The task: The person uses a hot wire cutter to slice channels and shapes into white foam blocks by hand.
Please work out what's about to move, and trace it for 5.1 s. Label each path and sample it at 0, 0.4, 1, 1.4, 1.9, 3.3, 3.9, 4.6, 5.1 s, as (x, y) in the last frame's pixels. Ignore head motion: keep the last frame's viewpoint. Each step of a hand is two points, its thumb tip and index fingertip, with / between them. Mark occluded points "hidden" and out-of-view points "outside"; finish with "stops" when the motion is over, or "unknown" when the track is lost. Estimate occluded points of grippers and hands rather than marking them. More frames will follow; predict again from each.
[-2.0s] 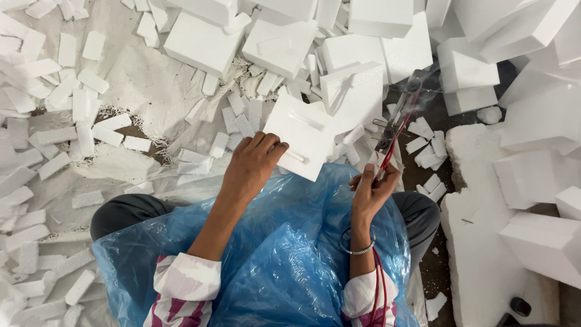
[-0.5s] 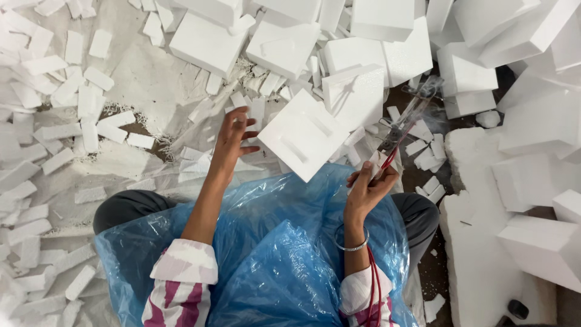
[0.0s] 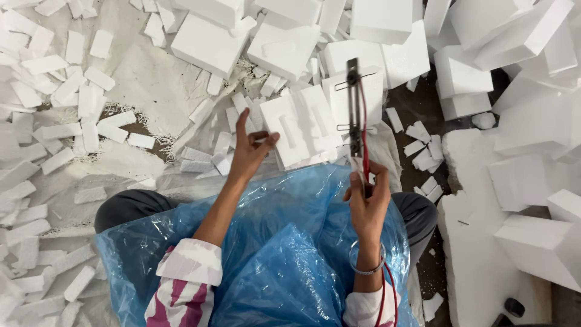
hot wire cutter with red cable: (356, 127) (333, 135) (330, 136) (326, 137) (311, 141) (375, 128) (412, 137) (413, 145) (391, 134)
square white foam block: (356, 102) (356, 102) (356, 102) (356, 102) (356, 102) (356, 102) (356, 102) (365, 84) (295, 119)
left hand: (274, 134)/(245, 110) (277, 137)/(257, 113) (277, 137)/(257, 113) (278, 141)/(259, 114) (277, 141)/(259, 114) (264, 135)/(253, 105) (208, 104)/(203, 92) (355, 93)/(338, 77) (271, 140)/(264, 142)
right hand: (354, 173)/(361, 166) (339, 176)/(348, 170) (338, 174)/(346, 168) (332, 174)/(341, 168) (317, 180)/(326, 173) (360, 175)/(366, 176) (389, 166)/(395, 169) (392, 166)/(398, 168) (374, 159)/(379, 159)

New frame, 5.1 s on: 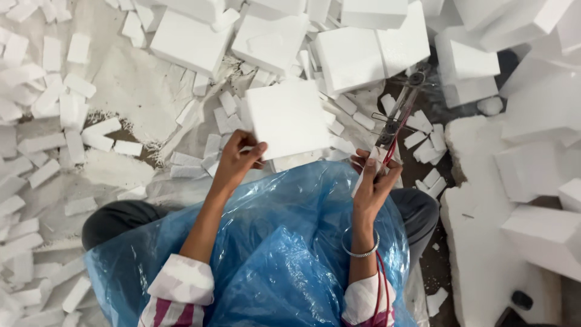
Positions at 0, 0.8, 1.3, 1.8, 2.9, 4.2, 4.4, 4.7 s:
hot wire cutter with red cable: (390, 132) (371, 128) (366, 136) (365, 136) (363, 139) (345, 136) (339, 137) (336, 139)
square white foam block: (288, 119) (306, 134) (303, 132) (295, 126) (298, 131) stops
left hand: (262, 144)/(257, 145) (272, 152)/(260, 128) (269, 149)/(260, 137) (271, 152)/(262, 145) (272, 157)/(264, 156) (271, 148)/(263, 152) (273, 150)/(264, 149) (274, 150)/(264, 140)
right hand: (373, 160)/(379, 159) (351, 158)/(357, 157) (350, 162)/(354, 160) (349, 161)/(353, 158) (350, 159)/(353, 159) (342, 185)/(349, 176) (338, 185)/(344, 176) (335, 184)/(343, 176)

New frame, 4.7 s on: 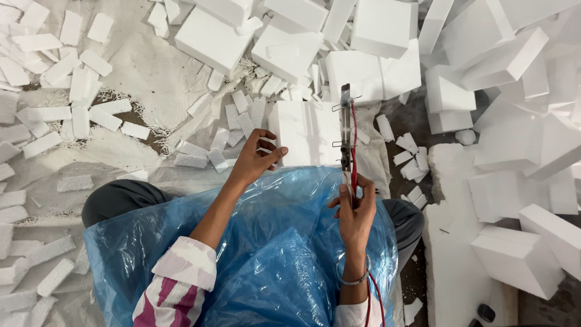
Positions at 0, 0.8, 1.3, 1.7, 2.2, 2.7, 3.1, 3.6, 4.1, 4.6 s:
hot wire cutter with red cable: (347, 144) (344, 147) (335, 149) (329, 150) (314, 149) (303, 150) (337, 142) (390, 155) (379, 151) (374, 149)
left hand: (286, 149)/(274, 139) (287, 148)/(273, 138) (287, 147)/(274, 137) (288, 149)/(273, 125) (289, 151)/(275, 126) (291, 152)/(275, 126) (289, 149)/(275, 128) (264, 127)/(253, 112) (273, 128)/(270, 119) (293, 142)/(278, 123)
right hand: (344, 185)/(350, 179) (341, 188)/(347, 183) (334, 186)/(340, 180) (327, 187)/(333, 182) (314, 188)/(320, 183) (305, 191)/(310, 184) (328, 194)/(338, 184) (367, 182)/(374, 182) (361, 179)/(367, 179) (357, 179)/(364, 177)

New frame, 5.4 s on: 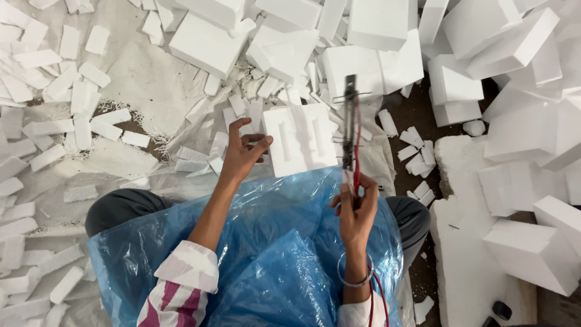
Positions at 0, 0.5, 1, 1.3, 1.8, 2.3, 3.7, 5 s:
hot wire cutter with red cable: (350, 141) (334, 145) (326, 148) (318, 149) (304, 153) (292, 154) (383, 147) (378, 148)
square white foam block: (206, 45) (206, 45) (206, 45) (206, 45) (206, 45) (206, 45) (206, 45) (278, 70)
left hand: (269, 138)/(247, 120) (275, 140)/(258, 116) (274, 141)/(258, 118) (275, 143)/(261, 120) (276, 143)/(262, 121) (276, 142)/(261, 120) (132, 103)/(122, 82) (245, 84)/(236, 85)
right hand: (346, 185)/(352, 178) (335, 189)/(341, 181) (328, 186)/(335, 179) (321, 190)/(328, 181) (308, 193)/(315, 186) (300, 195)/(306, 188) (365, 171)/(368, 179) (361, 171)/(360, 175)

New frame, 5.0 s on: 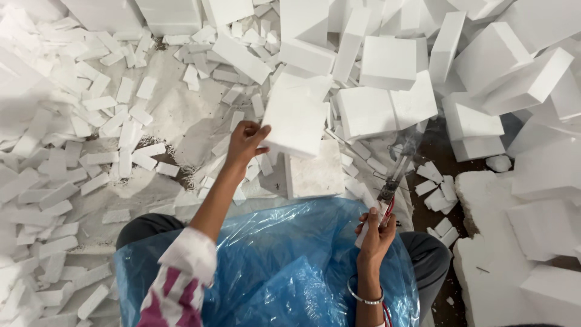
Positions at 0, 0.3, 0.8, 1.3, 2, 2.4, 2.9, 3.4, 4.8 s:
hot wire cutter with red cable: (390, 186) (389, 189) (389, 190) (411, 195) (408, 158) (393, 167) (382, 165) (377, 162) (374, 157)
square white foam block: (294, 114) (254, 101) (288, 103) (270, 115) (283, 133) (314, 156) (316, 163) stops
left hand: (264, 127)/(256, 127) (235, 119)/(228, 123) (259, 110)/(252, 114) (242, 127)/(235, 128) (251, 150)/(250, 150) (284, 166)/(275, 155) (291, 177)/(281, 164) (309, 201)/(292, 147) (305, 181)/(284, 153)
right hand: (373, 208)/(373, 212) (374, 208)/(374, 213) (373, 209)/(373, 213) (394, 222)/(393, 220) (389, 189)/(390, 188) (379, 188)/(377, 185) (369, 186)/(367, 186) (365, 185)/(365, 182) (361, 179)/(362, 183)

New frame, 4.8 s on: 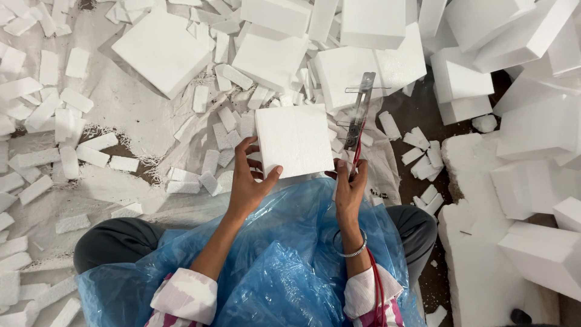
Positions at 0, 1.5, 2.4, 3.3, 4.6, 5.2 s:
hot wire cutter with red cable: (355, 134) (340, 159) (331, 157) (301, 156) (394, 141) (385, 134)
left hand: (280, 169)/(254, 138) (279, 158)/(261, 147) (274, 155)/(267, 144) (276, 152)/(268, 136) (270, 156)/(258, 135) (292, 121)/(290, 112)
right hand: (342, 160)/(343, 163) (334, 203)/(341, 200) (328, 195)/(337, 192) (302, 200)/(310, 198) (376, 170)/(381, 169) (373, 166)/(374, 164)

